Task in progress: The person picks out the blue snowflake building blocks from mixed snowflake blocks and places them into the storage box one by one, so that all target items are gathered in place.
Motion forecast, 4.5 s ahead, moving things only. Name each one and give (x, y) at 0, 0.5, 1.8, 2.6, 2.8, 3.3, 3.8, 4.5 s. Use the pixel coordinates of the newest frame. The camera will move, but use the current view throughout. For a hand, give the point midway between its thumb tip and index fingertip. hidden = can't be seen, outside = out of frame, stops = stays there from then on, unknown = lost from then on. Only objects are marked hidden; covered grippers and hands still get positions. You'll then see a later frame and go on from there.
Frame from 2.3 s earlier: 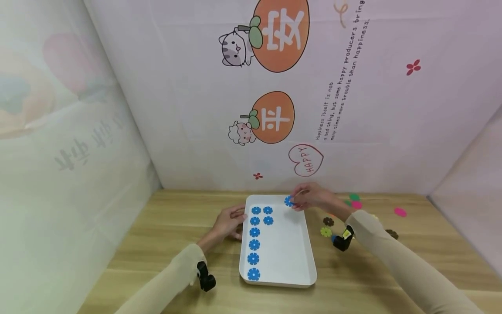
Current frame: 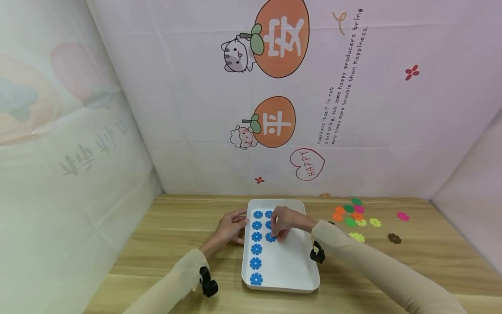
blue snowflake block: (338, 244) (338, 244) (338, 244) (339, 243) (338, 242) (343, 240) (327, 222) (300, 216)
right hand: (276, 233) (278, 228) (320, 215) (343, 239) (344, 240) (343, 235) (329, 217) (307, 215)

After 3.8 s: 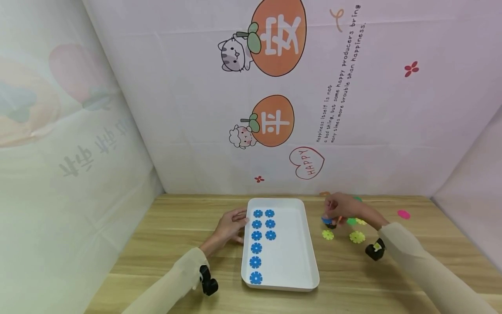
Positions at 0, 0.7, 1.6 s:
blue snowflake block: (327, 221) (300, 215) (272, 242)
right hand: (329, 216) (306, 214) (277, 237)

